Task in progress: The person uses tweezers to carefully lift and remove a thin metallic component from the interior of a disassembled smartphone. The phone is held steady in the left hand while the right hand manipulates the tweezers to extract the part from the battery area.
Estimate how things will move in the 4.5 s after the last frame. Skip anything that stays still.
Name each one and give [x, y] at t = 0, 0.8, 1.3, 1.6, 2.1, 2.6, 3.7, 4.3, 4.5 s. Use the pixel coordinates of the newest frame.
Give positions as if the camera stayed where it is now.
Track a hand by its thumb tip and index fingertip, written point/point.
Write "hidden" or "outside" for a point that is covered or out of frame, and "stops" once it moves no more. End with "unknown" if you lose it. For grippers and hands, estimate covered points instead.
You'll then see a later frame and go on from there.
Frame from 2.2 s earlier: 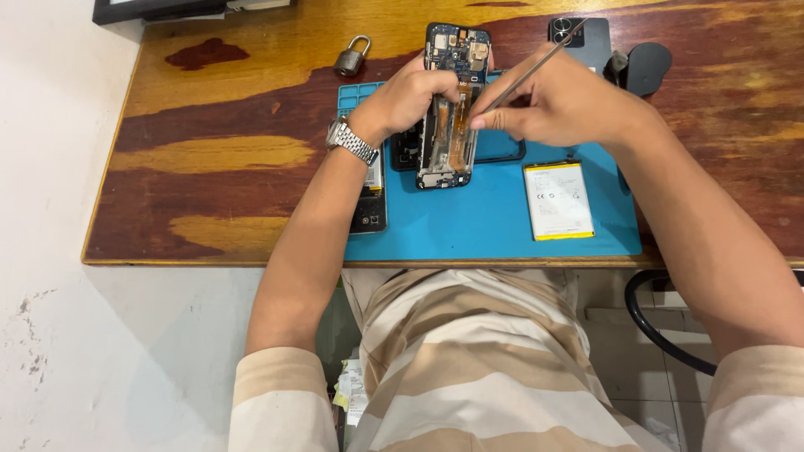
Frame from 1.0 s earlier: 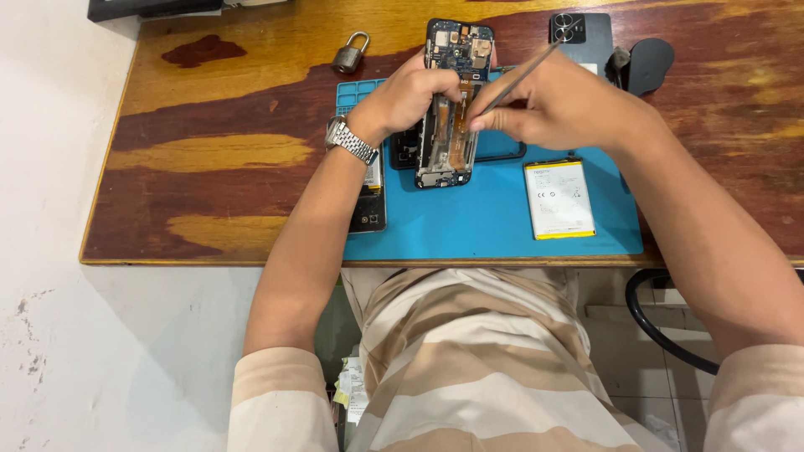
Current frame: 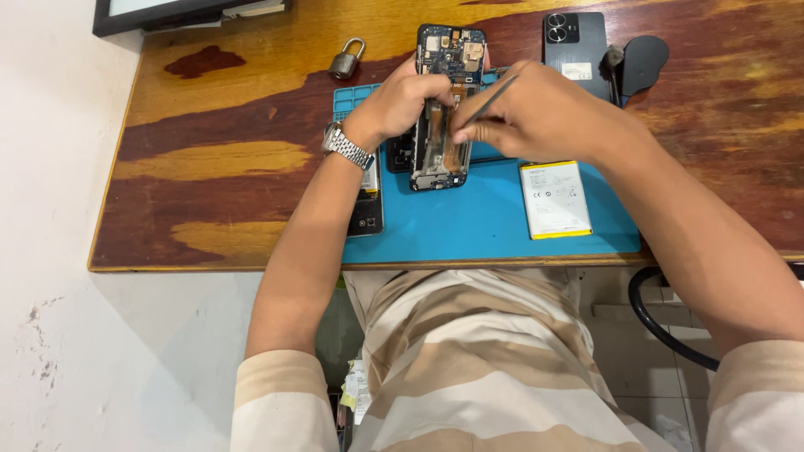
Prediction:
metal tweezers: [489, 103] [499, 83] [504, 77] [504, 79] [521, 67] [495, 90] [517, 66] [505, 72] [493, 84]
right hand: [465, 141]/[455, 134] [469, 132]/[462, 122] [476, 129]/[470, 122] [473, 129]/[469, 122] [475, 121]/[469, 116] [475, 134]/[467, 127] [470, 128]/[468, 121] [466, 126]/[465, 122] [467, 140]/[465, 137]

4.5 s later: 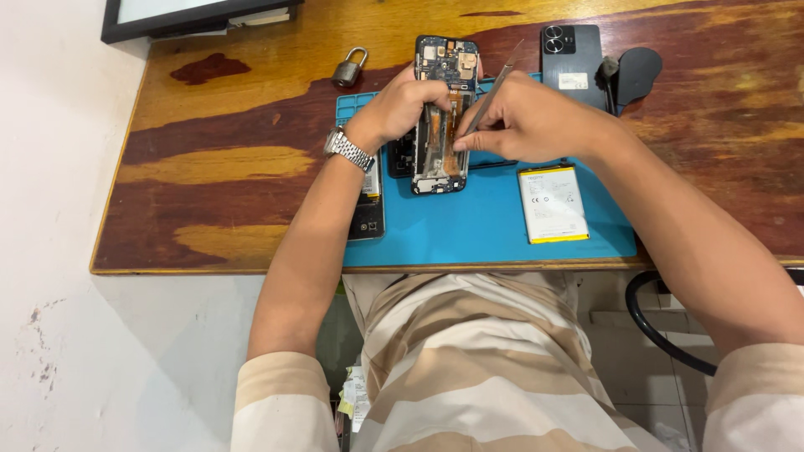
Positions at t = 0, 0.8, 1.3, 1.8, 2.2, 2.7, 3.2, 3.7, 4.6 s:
metal tweezers: [491, 93] [494, 89] [503, 90] [513, 77] [516, 75] [524, 71] [498, 96] [515, 81] [501, 101]
left hand: [442, 93]/[447, 97] [444, 92]/[448, 98] [452, 93]/[450, 101] [456, 94]/[454, 104] [454, 92]/[459, 96] [452, 94]/[461, 90] [451, 95]/[452, 97] stops
right hand: [466, 147]/[464, 144] [463, 139]/[461, 132] [467, 138]/[466, 131] [472, 134]/[471, 129] [472, 132]/[473, 127] [478, 128]/[473, 122] [471, 142]/[470, 136] stops

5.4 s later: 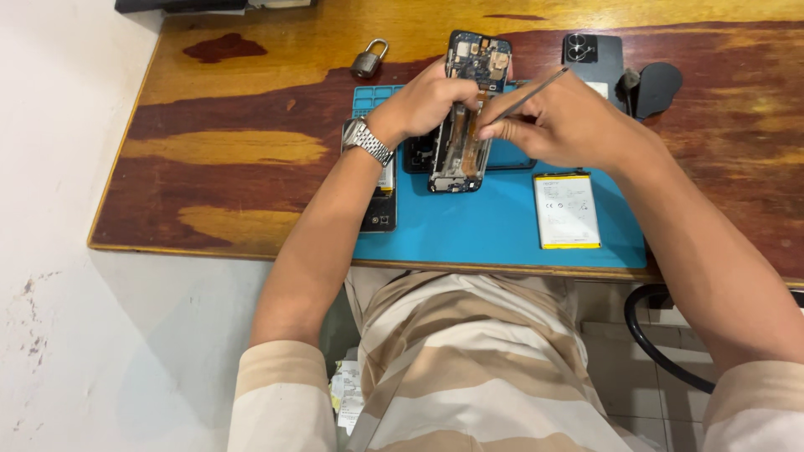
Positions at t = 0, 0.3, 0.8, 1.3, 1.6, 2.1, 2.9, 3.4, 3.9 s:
metal tweezers: [525, 98] [533, 85] [514, 98] [505, 106] [504, 104] [511, 101] [518, 96] [514, 98] [504, 105]
left hand: [469, 95]/[480, 90] [469, 93]/[478, 91] [460, 94]/[464, 92] [458, 97]/[463, 97] [457, 96]/[477, 87] [455, 97]/[471, 93] [458, 99]/[463, 96] stops

